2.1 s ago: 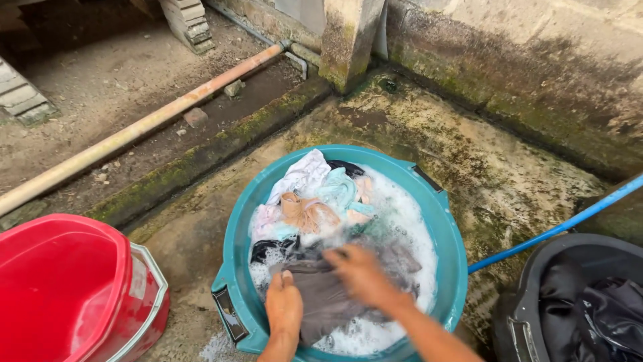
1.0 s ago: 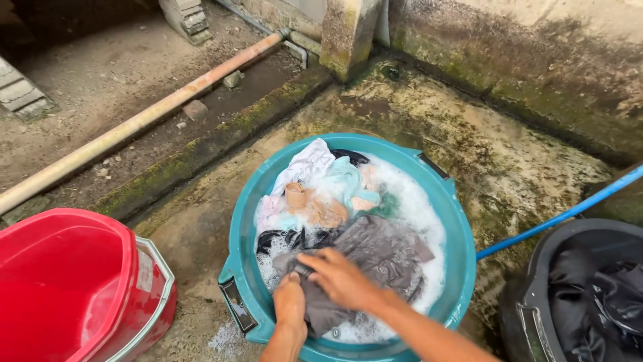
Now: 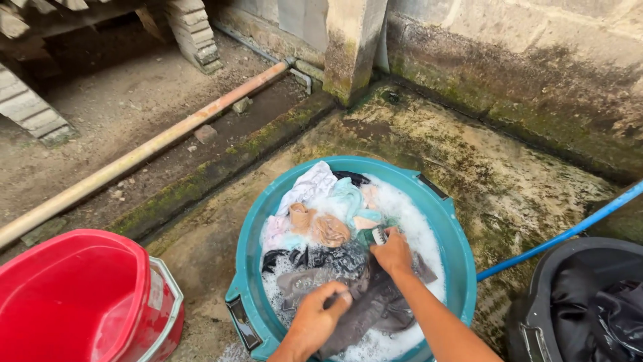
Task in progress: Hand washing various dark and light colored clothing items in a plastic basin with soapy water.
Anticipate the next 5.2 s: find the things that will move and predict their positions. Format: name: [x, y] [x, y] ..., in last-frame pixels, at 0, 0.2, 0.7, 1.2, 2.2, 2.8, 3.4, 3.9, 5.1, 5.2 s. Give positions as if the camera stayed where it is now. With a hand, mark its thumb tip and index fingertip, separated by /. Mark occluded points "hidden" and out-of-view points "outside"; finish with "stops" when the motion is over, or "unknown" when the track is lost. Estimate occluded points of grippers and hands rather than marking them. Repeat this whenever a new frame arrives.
gray garment: [362, 297] [365, 291] [343, 247] [333, 253] [328, 252] [337, 256] [327, 264] [328, 263] [328, 260] [328, 270]
scrub brush: [379, 236] [397, 221] [459, 160] [389, 256] [372, 287] hidden hidden hidden [325, 295] [335, 290]
left hand: [345, 300]/[345, 294] [328, 304]/[326, 283] [306, 222]/[311, 203] [326, 290]/[330, 300] [308, 299]/[296, 284] [312, 305]/[305, 294] [315, 304]/[306, 299] [325, 302]/[306, 296] [312, 313]/[314, 302] [308, 311]/[307, 304]
right hand: [370, 244]/[387, 231] [381, 232]/[390, 231] [436, 158]/[446, 150] [384, 254]/[399, 243] [364, 275]/[366, 275] [323, 297]/[320, 272] [359, 276]/[365, 281] [383, 284]/[386, 254] [328, 307]/[319, 285] [385, 278]/[371, 259]

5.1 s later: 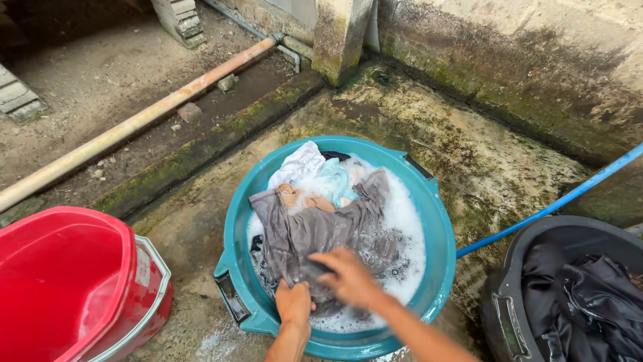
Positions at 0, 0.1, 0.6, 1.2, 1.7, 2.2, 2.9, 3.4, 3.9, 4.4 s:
gray garment: [320, 236] [319, 246] [321, 250] [325, 242] [319, 243] [318, 248] [318, 251] [319, 251] [328, 246] [341, 262]
scrub brush: [316, 269] [327, 264] [375, 242] hidden hidden hidden hidden hidden hidden [402, 248]
left hand: [304, 287]/[305, 277] [300, 286]/[299, 280] [304, 285]/[304, 279] [295, 285]/[295, 277] [301, 286]/[297, 279] [300, 289]/[299, 284] [297, 288]/[297, 281] [300, 288]/[298, 279] [302, 273]/[293, 270] [328, 220]/[323, 220]
right hand: [320, 280]/[311, 260] [375, 253]/[362, 235] [368, 259]/[362, 239] [343, 298]/[322, 272] [374, 268]/[360, 248] [363, 249]/[361, 226] [332, 237]/[327, 235] [362, 255]/[366, 239] [337, 281]/[342, 264] [358, 277]/[367, 226]

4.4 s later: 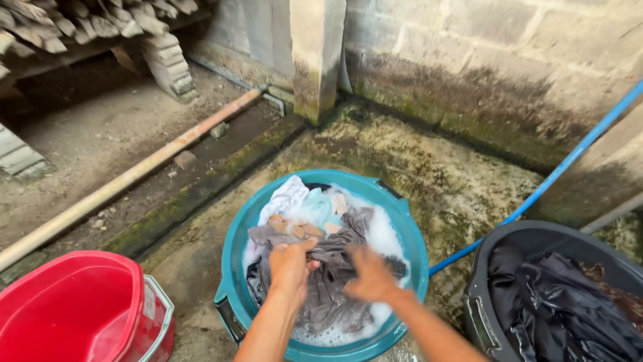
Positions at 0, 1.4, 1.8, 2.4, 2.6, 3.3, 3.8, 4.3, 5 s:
gray garment: [327, 271] [339, 234] [339, 253] [367, 159] [358, 189] [331, 263] [345, 220] [363, 161] [360, 217]
left hand: [313, 237]/[309, 238] [331, 268]/[331, 252] [329, 263]/[329, 258] [381, 19]/[377, 39] [375, 22]/[370, 83] [326, 280]/[328, 260] [348, 271]/[315, 223] [319, 153]/[314, 151] [315, 210]/[320, 167]
right hand: [347, 288]/[351, 243] [344, 264]/[345, 248] [349, 264]/[342, 257] [415, 37]/[405, 12] [362, 118]/[361, 49] [337, 265]/[337, 245] [357, 177]/[358, 174] [472, 103]/[475, 95] [367, 194]/[363, 173]

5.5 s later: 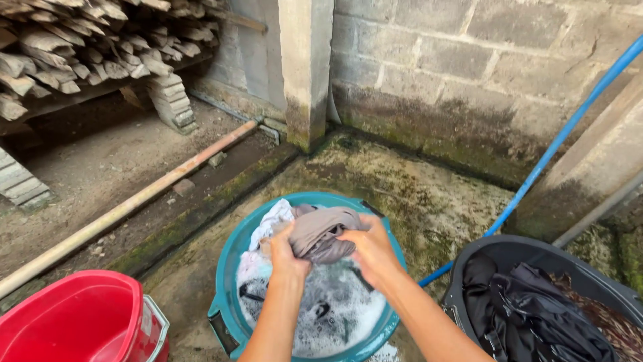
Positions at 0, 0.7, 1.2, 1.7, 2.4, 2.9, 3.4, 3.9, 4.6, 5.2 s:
gray garment: [323, 233] [316, 222] [323, 269] [315, 264] [539, 225] [545, 293] [537, 272] [507, 283] stops
small black garment: [251, 293] [251, 293] [251, 293] [251, 293] [251, 293] [251, 293] [251, 293] [251, 293] [251, 293] [290, 298]
left hand: [292, 219]/[300, 213] [306, 202]/[302, 198] [323, 206]/[300, 222] [309, 220]/[304, 228] [462, 205]/[446, 193] [547, 301]/[536, 274] [519, 318]/[499, 310] [439, 277]/[440, 264] [251, 265]/[250, 250] [257, 279]/[251, 272]
right hand: [338, 235]/[334, 220] [318, 221]/[300, 235] [344, 200]/[320, 212] [319, 208]/[319, 221] [562, 171]/[566, 192] [542, 277]/[555, 262] [508, 297]/[523, 274] [488, 239]/[488, 228] [291, 328]/[290, 303] [312, 310]/[318, 293]

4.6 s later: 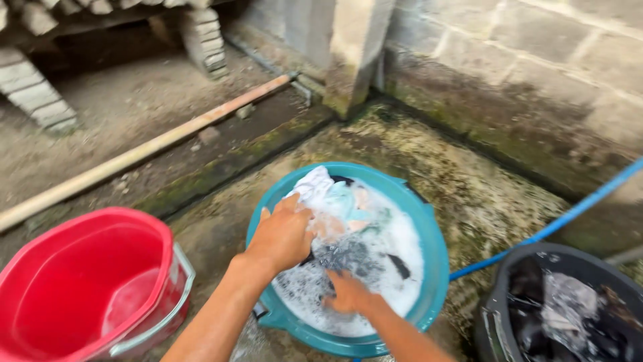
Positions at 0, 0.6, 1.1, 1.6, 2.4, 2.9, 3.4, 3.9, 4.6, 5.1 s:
large dark navy garment: [342, 180] [342, 180] [342, 180] [342, 180] [342, 180] [342, 180] [342, 180] [342, 180] [316, 207] [345, 211]
small black garment: [342, 259] [337, 270] [351, 241] [355, 254] [375, 286] stops
white patterned garment: [311, 186] [311, 186] [311, 186] [311, 186] [311, 186] [314, 181] [305, 228] [336, 224] [290, 212] [371, 249]
light blue garment: [342, 200] [342, 200] [342, 200] [342, 200] [340, 224] [370, 270] stops
left hand: [317, 233]/[314, 217] [317, 248]/[309, 239] [333, 251]/[329, 233] [334, 247]/[327, 234] [327, 245]/[324, 236] [323, 249]/[322, 238] [325, 255]/[324, 242] [312, 247]/[305, 239] [315, 255]/[312, 244] [306, 246]/[307, 240]
right hand: [327, 299]/[327, 274] [356, 287]/[363, 271] [371, 241]/[370, 217] [349, 319]/[342, 295] [320, 265]/[329, 258] [323, 202]/[323, 182] [326, 256]/[329, 253] [382, 249]/[393, 241] [331, 237]/[331, 226] [374, 227]/[376, 229]

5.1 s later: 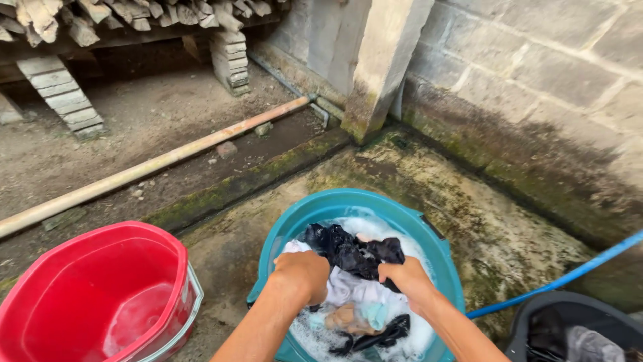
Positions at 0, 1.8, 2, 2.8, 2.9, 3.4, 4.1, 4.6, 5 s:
large dark navy garment: [352, 251] [438, 114] [462, 45] [365, 248] [380, 257] [362, 235] [402, 200] [432, 124] [375, 258]
left hand: [307, 291]/[309, 282] outside outside [345, 199]/[326, 185] [354, 226]/[344, 201] [341, 180]/[344, 172] [340, 218]/[334, 199] [312, 29]/[314, 17] [331, 179]/[336, 182]
right hand: [381, 272]/[383, 274] outside outside [479, 207]/[469, 208] [470, 205]/[462, 208] [439, 200]/[450, 166] [587, 12]/outside outside [459, 217]/[447, 207]

